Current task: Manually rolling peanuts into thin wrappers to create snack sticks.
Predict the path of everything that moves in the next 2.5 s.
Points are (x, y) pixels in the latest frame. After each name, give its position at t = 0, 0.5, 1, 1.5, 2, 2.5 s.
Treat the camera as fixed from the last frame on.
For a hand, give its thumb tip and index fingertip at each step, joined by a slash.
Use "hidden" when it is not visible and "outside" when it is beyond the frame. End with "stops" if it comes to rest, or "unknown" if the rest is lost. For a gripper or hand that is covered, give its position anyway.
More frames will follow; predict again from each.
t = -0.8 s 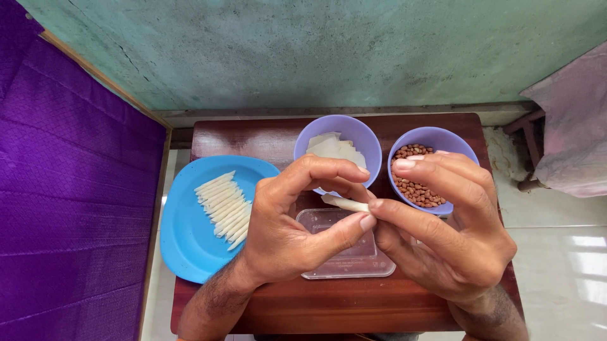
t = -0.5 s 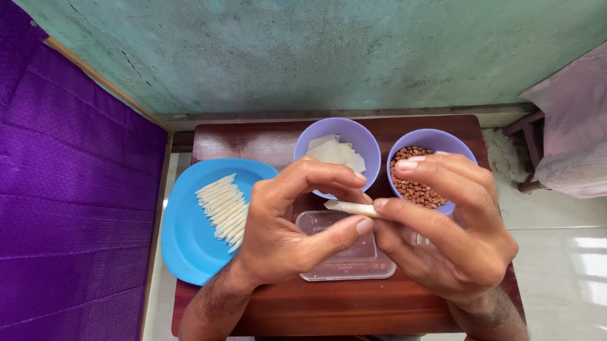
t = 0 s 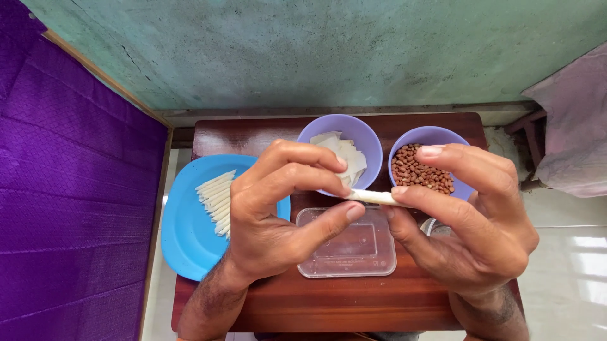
rolled white wrapper stick: (374, 197) (376, 200) (362, 195) (359, 196) stops
left hand: (363, 203)/(344, 190) (355, 201)/(337, 195) (384, 214)/(365, 168) stops
right hand: (396, 198)/(400, 190) (399, 203)/(407, 193) (395, 207)/(391, 196) (393, 216)/(389, 200) (392, 218)/(384, 199) (390, 212)/(386, 199)

